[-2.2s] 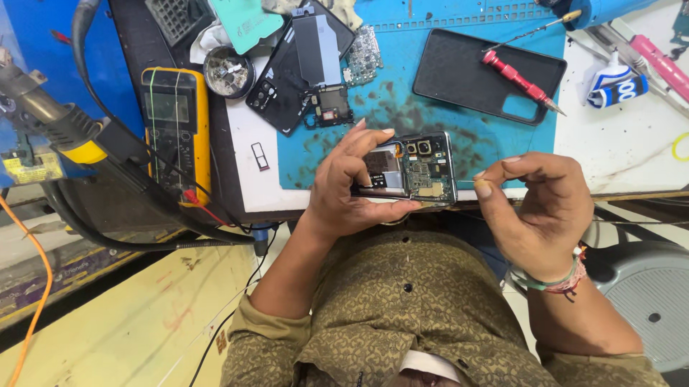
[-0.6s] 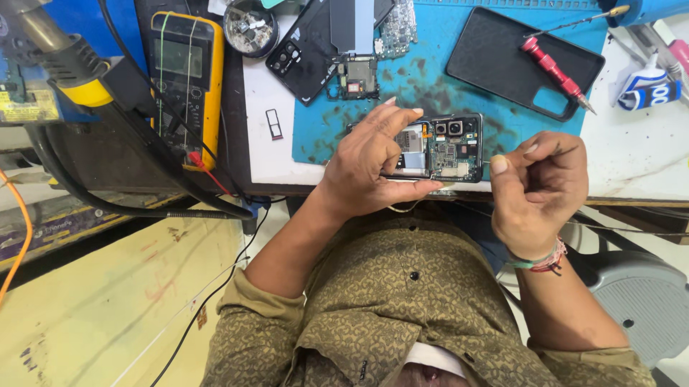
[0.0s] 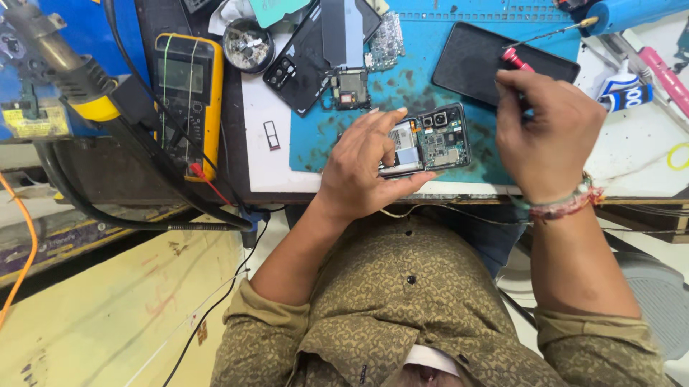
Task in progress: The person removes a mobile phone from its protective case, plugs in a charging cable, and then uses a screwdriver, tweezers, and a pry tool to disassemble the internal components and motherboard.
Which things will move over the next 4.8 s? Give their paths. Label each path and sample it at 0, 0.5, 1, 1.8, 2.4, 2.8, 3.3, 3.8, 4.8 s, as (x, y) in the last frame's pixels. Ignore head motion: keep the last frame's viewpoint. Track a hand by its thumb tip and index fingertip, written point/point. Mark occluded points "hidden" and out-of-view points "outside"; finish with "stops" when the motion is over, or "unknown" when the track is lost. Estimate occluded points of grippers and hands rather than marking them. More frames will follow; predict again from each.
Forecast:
phone motherboard with cameras: (442, 141) (442, 139) (444, 148) (447, 144) (448, 140) (447, 141) (435, 142) (431, 139) (428, 133)
pink utility knife: (664, 74) (664, 74) (664, 74) (664, 74) (660, 67) (636, 98) (588, 159) (576, 173) (479, 212)
metal SIM ejector pin: (472, 127) (466, 84) stops
left hand: (430, 175)/(387, 157) (430, 178)/(392, 134) (429, 182)/(400, 117) (434, 176)/(396, 160) (436, 175)/(397, 156) (435, 176)/(395, 155) (424, 176)/(383, 159) stops
right hand: (505, 86)/(507, 81) (481, 136)/(485, 145) (475, 128)/(486, 165) (615, 110)/(616, 90) (679, 89)/(672, 85) (660, 116)/(663, 89) (542, 163)/(546, 152) (515, 149)/(516, 141) (460, 158)/(466, 145)

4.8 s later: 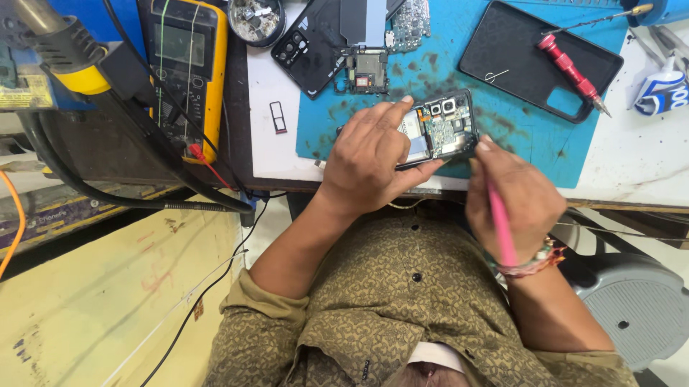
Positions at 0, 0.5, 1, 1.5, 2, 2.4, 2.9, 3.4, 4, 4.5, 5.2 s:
pink utility knife: (498, 215) (588, 193) (564, 89) (576, 133) (582, 176) (501, 213) (487, 218) (489, 219) (484, 216) (470, 227) (487, 222)
small silver SIM tray: hidden (486, 139) (508, 106) (517, 73) stops
left hand: (437, 163)/(398, 150) (439, 166)/(394, 155) (438, 166)/(396, 151) (439, 170)/(410, 144) (435, 173)/(424, 149) (423, 173)/(409, 157) (416, 170)/(410, 154) (414, 167)/(411, 151) unknown
right hand: (480, 156)/(488, 142) (539, 146)/(534, 127) (524, 101)/(529, 89) (535, 123)/(529, 122) (541, 156)/(517, 160) (465, 190)/(473, 176) (457, 194)/(464, 182) (460, 193)/(471, 183) (458, 189)/(467, 179) (454, 201)/(449, 198) (459, 194)/(468, 184)

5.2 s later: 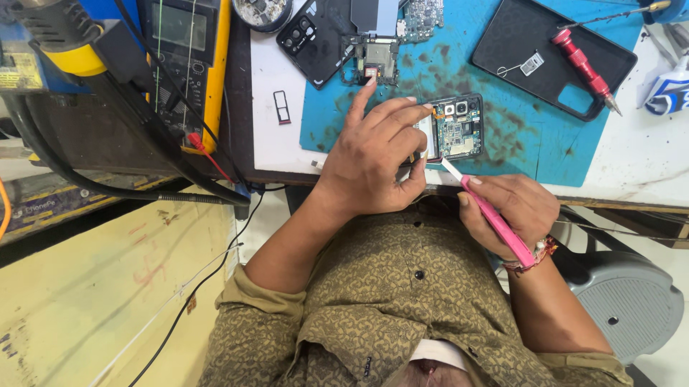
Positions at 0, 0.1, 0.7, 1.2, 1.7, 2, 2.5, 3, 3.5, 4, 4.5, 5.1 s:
opened smartphone body: (424, 131) (425, 131) (423, 131) (425, 134) (420, 133) (426, 134) (424, 137) (414, 152) stops
phone motherboard with cameras: (459, 128) (459, 128) (462, 125) (460, 92) (458, 89) (469, 94) (475, 95) (492, 100) (510, 45) outside outside outside
pink utility knife: (495, 218) (495, 218) (488, 218) (512, 216) (548, 121) (534, 94) (549, 88) (567, 83) outside outside outside outside
left hand: (420, 161)/(418, 144) (420, 160)/(418, 144) (423, 161)/(428, 138) (435, 159)/(447, 115) (421, 135)/(441, 110) (427, 141)/(437, 110) (429, 142)/(438, 110) (449, 157)/(447, 90) (491, 83)/outside (499, 27)/outside (497, 31)/outside (492, 33)/outside
right hand: (463, 189)/(473, 179) (462, 189)/(473, 179) (462, 187)/(471, 180) (484, 202)/(507, 183) (519, 111)/(505, 115) (487, 99)/(486, 90) (498, 101)/(497, 94) (524, 94)/(517, 81) (534, 16)/outside (546, 5)/outside (548, 10)/outside (550, 10)/outside

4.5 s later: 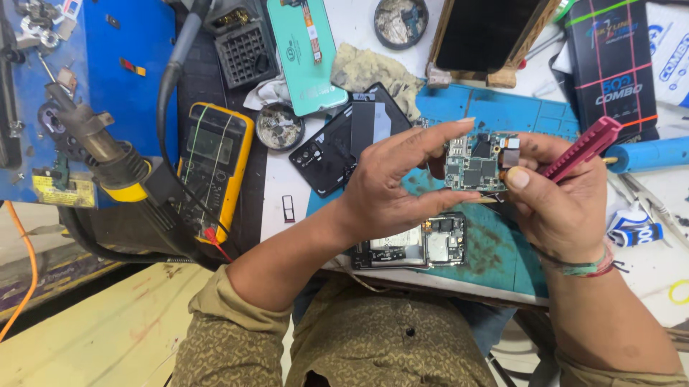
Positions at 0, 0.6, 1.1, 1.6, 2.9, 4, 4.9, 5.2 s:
phone motherboard with cameras: (480, 162) (478, 160) (479, 163) (479, 163) (478, 165) (478, 164) (497, 217) (458, 250)
pink utility knife: (579, 152) (574, 145) (574, 150) (573, 148) (571, 147) (573, 129) (561, 220) (488, 247)
left hand: (470, 204)/(469, 126) (467, 201)/(459, 123) (465, 199)/(455, 117) (465, 200)/(454, 125) (466, 203)/(459, 126) (466, 198)/(461, 132) (448, 163)/(469, 136) (462, 176)/(486, 146)
right hand: (516, 176)/(506, 148) (517, 177)/(507, 149) (517, 176)/(513, 150) (517, 176)/(513, 152) (515, 176)/(507, 151) (524, 152)/(514, 137) (512, 225)/(536, 195) (464, 256)/(472, 227)

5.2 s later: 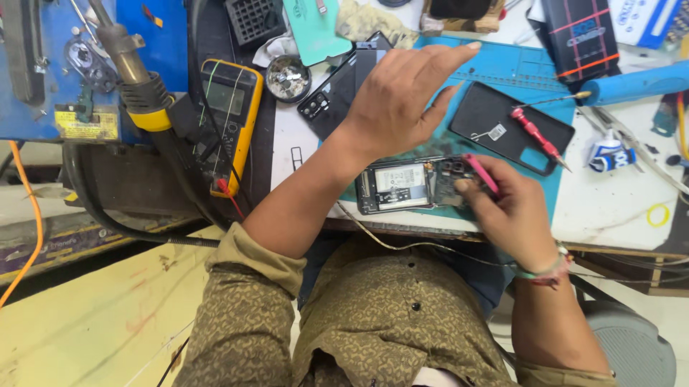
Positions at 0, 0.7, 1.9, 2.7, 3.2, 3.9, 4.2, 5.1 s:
phone motherboard with cameras: (454, 183) (444, 175) stops
pink utility knife: (482, 175) (475, 188) (467, 204) (476, 185) (453, 194) (482, 180) (486, 179) (464, 202)
left hand: (456, 91)/(477, 44) (417, 203)/(400, 166) (421, 204)/(406, 157) (434, 211)/(432, 168) (433, 203)/(431, 159) (435, 205)/(425, 154) (428, 207)/(417, 149) (420, 202)/(408, 166)
right hand: (461, 186)/(466, 160) (449, 199)/(459, 161) (447, 190)/(449, 167) (466, 175)/(461, 155) (453, 188)/(443, 154) (472, 169)/(473, 150) (477, 167)/(479, 150) (450, 185)/(479, 199)

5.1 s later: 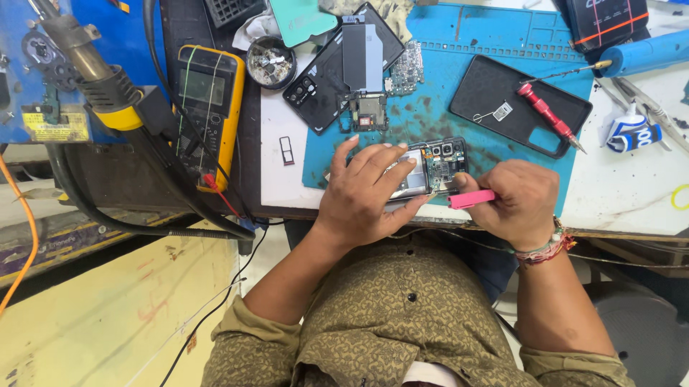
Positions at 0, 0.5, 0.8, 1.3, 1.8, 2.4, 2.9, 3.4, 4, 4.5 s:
pink utility knife: (472, 199) (476, 192) (485, 182) (470, 123) (464, 130) (488, 130) (459, 141) (449, 128) (463, 146) (456, 146)
left hand: (423, 199)/(410, 161) (420, 197)/(409, 164) (422, 199)/(411, 160) (427, 201)/(420, 155) (427, 200)/(419, 156) (425, 200)/(417, 161) (426, 200)/(416, 160) (425, 200)/(415, 179) stops
right hand: (456, 179)/(488, 195) (465, 175)/(475, 179) (472, 166)/(480, 165) (436, 151)/(464, 115) (432, 156)/(458, 117) (448, 146)/(470, 121) (431, 154)/(459, 121) (432, 153)/(453, 129) (433, 164)/(452, 128) (426, 170)/(448, 125)

